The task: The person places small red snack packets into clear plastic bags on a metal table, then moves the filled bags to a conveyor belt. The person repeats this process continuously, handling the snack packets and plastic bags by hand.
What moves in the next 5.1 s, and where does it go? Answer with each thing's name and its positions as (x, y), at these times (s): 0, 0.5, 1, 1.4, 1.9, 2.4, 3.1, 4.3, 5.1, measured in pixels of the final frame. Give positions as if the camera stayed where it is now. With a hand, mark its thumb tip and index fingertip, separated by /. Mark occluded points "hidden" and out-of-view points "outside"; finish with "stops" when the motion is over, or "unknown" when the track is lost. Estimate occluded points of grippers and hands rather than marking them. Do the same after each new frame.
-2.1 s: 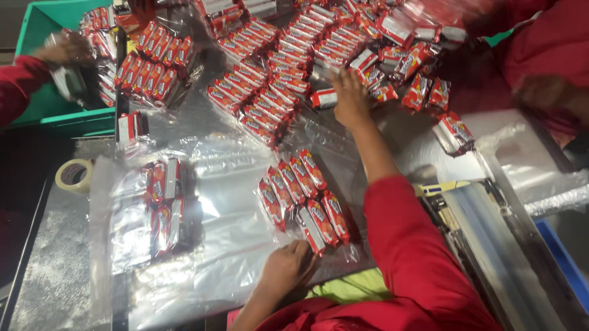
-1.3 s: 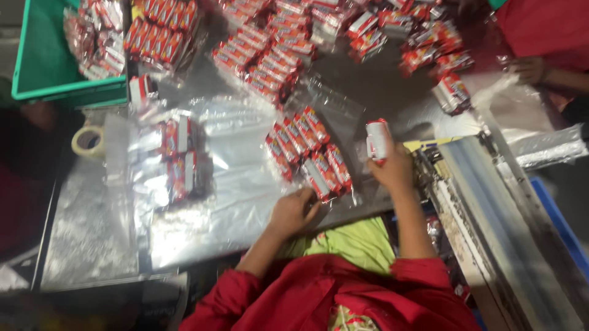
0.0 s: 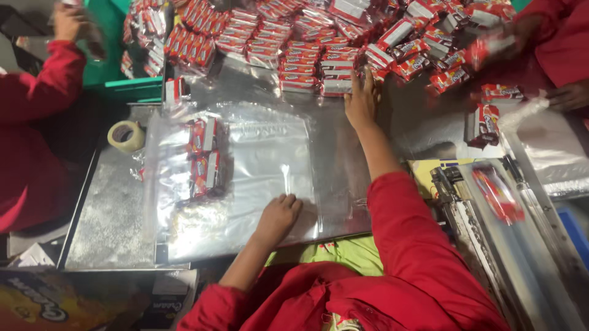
clear plastic bag for snack packets: (320, 72) (342, 66) stops
clear plastic bag for snack packets: hidden (325, 175) (353, 160) (365, 158) (352, 155) (374, 156) (369, 180) (380, 174) (374, 169)
bunch of red snack packets: hidden (487, 202) outside outside (521, 202) (445, 202) (373, 186) (389, 178) (388, 155)
bunch of red snack packets: hidden hidden hidden hidden hidden hidden hidden (378, 236) (355, 168)
left hand: (295, 211)/(296, 205) (319, 199)/(320, 195) (336, 205)/(335, 199) (340, 201)/(345, 197) (338, 209)/(346, 201) (371, 209)/(378, 205) (340, 198)/(343, 189) (362, 201)/(357, 206) (372, 211)/(366, 206)
right hand: (344, 95)/(352, 71) (475, 202)/(489, 187) outside outside (513, 222)/(546, 194) (426, 230)/(470, 195) (372, 198)/(376, 189) (392, 251)/(385, 227) (520, 230)/(555, 204)

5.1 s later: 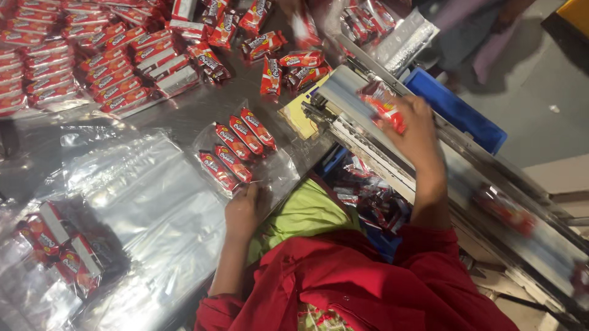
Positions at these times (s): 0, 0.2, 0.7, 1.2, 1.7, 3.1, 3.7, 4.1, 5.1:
clear plastic bag for snack packets: (244, 154) (242, 155) (235, 151) (235, 153) (236, 153) (179, 81) stops
clear plastic bag for snack packets: hidden hidden hidden hidden hidden hidden hidden (220, 211) (242, 172)
bunch of red snack packets: (245, 135) (243, 137) (237, 137) (225, 130) (224, 130) hidden hidden hidden hidden
bunch of red snack packets: (225, 167) (223, 171) (218, 170) (205, 157) (205, 157) hidden hidden hidden hidden
bunch of red snack packets: (385, 108) (398, 118) (287, 210) (259, 166) (259, 165) hidden hidden hidden hidden
bunch of red snack packets: hidden hidden hidden (380, 115) (348, 99) hidden hidden hidden hidden
bunch of red snack packets: hidden hidden hidden hidden hidden hidden (360, 102) (407, 107) (250, 169)
left hand: (267, 193)/(258, 192) (264, 192)/(257, 192) (244, 184)/(246, 187) (265, 194)/(247, 187) (261, 196)/(246, 187) (219, 212)/(210, 203) (208, 226)/(207, 220) (209, 205)/(204, 209) (242, 211)/(236, 205)
right hand: (376, 130)/(383, 94) (390, 138)/(405, 96) (315, 214)/(297, 191) (301, 177)/(304, 176) (358, 128)/(359, 87) (266, 171)/(262, 157) (368, 118)/(367, 87) (388, 132)/(413, 87) (259, 185)/(256, 170)

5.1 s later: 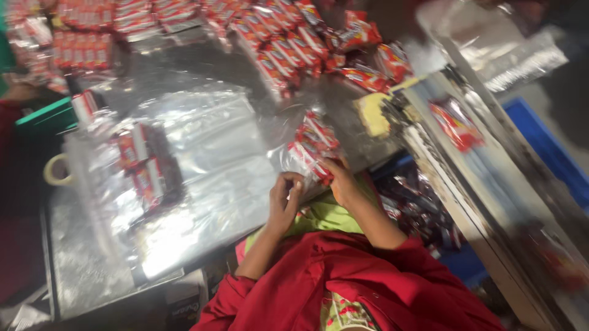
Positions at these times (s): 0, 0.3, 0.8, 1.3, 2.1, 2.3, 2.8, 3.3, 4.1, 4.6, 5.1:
clear plastic bag for snack packets: (308, 147) (310, 140) (308, 144) (309, 141) (310, 142) (314, 141) (305, 140) (304, 133) (304, 144) (310, 146) (300, 139)
bunch of red snack packets: (315, 147) (310, 135) (313, 138) (313, 136) (316, 125) (325, 126) (315, 125) (313, 120) (314, 128) hidden hidden
bunch of red snack packets: hidden hidden (422, 64) (351, 179) (294, 153) (295, 143) (287, 144) (285, 139) (285, 144) hidden hidden
bunch of red snack packets: hidden hidden hidden hidden hidden (536, 227) (359, 65) outside (350, 113) (335, 165) (322, 155)
left hand: (299, 183)/(295, 175) (314, 179)/(302, 175) (316, 187)/(306, 175) (307, 168)/(302, 171) (314, 187)/(321, 175) (317, 180)/(318, 169) (316, 183)/(312, 173) (314, 175)/(310, 166) (315, 180)/(312, 174) (330, 192)/(331, 185) (321, 183)/(304, 172)
right hand: (319, 165)/(320, 150) (382, 173)/(395, 157) (422, 88)/(437, 52) (370, 190)/(349, 163) (491, 203)/(511, 174) (514, 221)/(544, 196) (353, 89)/(349, 42) (308, 12)/outside (348, 145)/(361, 92) (335, 192)/(352, 158) (358, 137)/(362, 117)

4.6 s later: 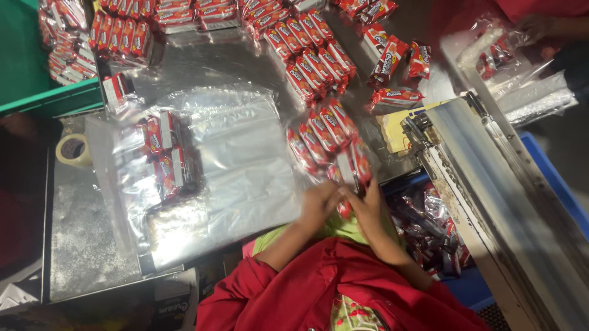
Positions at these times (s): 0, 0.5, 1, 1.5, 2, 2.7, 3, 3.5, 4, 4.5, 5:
clear plastic bag for snack packets: (309, 55) (309, 55) (309, 55) (309, 55) (309, 55) (309, 55) (309, 55) (309, 55) (309, 55) (281, 17) (290, 18)
clear plastic bag for snack packets: (329, 147) (319, 140) (323, 141) (319, 137) (321, 138) (324, 145) (318, 129) (294, 81) (257, 78) (225, 54) (225, 54)
bunch of red snack packets: (350, 170) (337, 159) (343, 159) (339, 153) (339, 155) hidden hidden hidden hidden hidden hidden
bunch of red snack packets: hidden hidden (399, 56) (373, 127) (331, 208) (323, 177) (313, 158) (295, 109) hidden hidden hidden
red snack packet: hidden hidden hidden (374, 46) (374, 46) (374, 46) (374, 46) (374, 46) (374, 46) (374, 46) (351, 96)
left hand: (344, 195)/(346, 188) (334, 186)/(318, 173) (338, 186)/(322, 175) (331, 182)/(319, 171) (313, 166)/(315, 170) (321, 206)/(327, 190) (279, 213)/(279, 200) (266, 216)/(262, 205) (274, 222)/(269, 212) (274, 224)/(269, 209) (272, 229)/(265, 214)
right hand: (347, 196)/(367, 165) (375, 146)/(380, 128) (376, 65)/(405, 29) (370, 137)/(387, 111) (335, 217)/(337, 187) (328, 209)/(350, 176) (317, 177)/(330, 139) (303, 125)/(303, 90) (280, 120)/(269, 106) (268, 53)/(271, 25) (346, 116)/(352, 90)

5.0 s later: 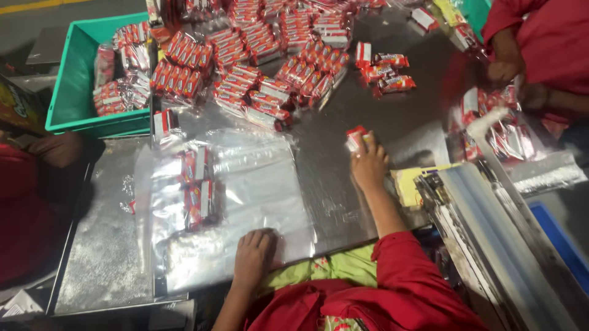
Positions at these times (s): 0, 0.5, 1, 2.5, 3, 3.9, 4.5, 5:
clear plastic bag for snack packets: hidden hidden hidden hidden (309, 190) (324, 178) (338, 181) (343, 182)
red snack packet: (359, 141) (345, 197) (347, 197) (389, 189) (482, 161) (328, 183) (368, 178) (372, 180)
left hand: (276, 255)/(271, 239) (272, 243)/(271, 234) (285, 229)/(283, 216) (283, 231)/(277, 218) (290, 228)/(288, 226) (332, 204)/(332, 197) (339, 218)/(329, 211) (340, 216)/(334, 214)
right hand: (353, 159)/(360, 137) (340, 205)/(339, 185) (341, 202)/(340, 183) (364, 205)/(373, 183) (459, 184)/(480, 157) (333, 226)/(338, 207) (365, 248)/(360, 239) (475, 239)/(494, 208)

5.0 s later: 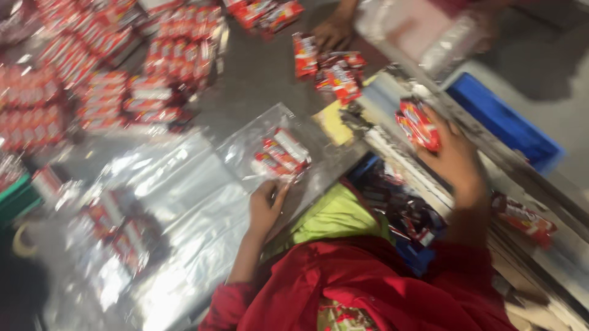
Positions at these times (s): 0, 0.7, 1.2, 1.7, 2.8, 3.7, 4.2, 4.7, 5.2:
clear plastic bag for snack packets: (274, 152) (252, 155) (254, 153) (255, 148) (272, 154) (266, 152) (232, 97) (209, 81) (209, 81)
clear plastic bag for snack packets: hidden hidden hidden hidden hidden hidden (278, 181) (260, 141) (282, 151)
red snack packet: (291, 147) (260, 135) (267, 135) (265, 130) (266, 122) hidden hidden hidden hidden
bunch of red snack packets: (418, 124) (230, 168) (233, 165) (233, 159) (246, 165) hidden hidden hidden hidden
bunch of red snack packets: hidden hidden (402, 116) (332, 209) (293, 164) (294, 153) hidden hidden hidden
red snack packet: hidden hidden hidden hidden (466, 168) (294, 180) hidden hidden hidden
red snack packet: hidden hidden hidden hidden hidden hidden hidden (462, 159) (425, 127)
left hand: (286, 187)/(281, 187) (273, 195)/(255, 186) (267, 189)/(262, 177) (258, 177)/(259, 181) (296, 196)/(282, 192) (291, 202)/(288, 200) (284, 223)/(281, 211) (301, 191)/(283, 167) (284, 196)/(282, 187)
right hand: (416, 153)/(424, 114) (300, 196)/(297, 182) (407, 144)/(419, 103) (355, 211)/(344, 171) (453, 177)/(476, 142) (304, 192)/(301, 182) (263, 106)/(253, 104) (327, 139)/(314, 131) (401, 133)/(409, 107)

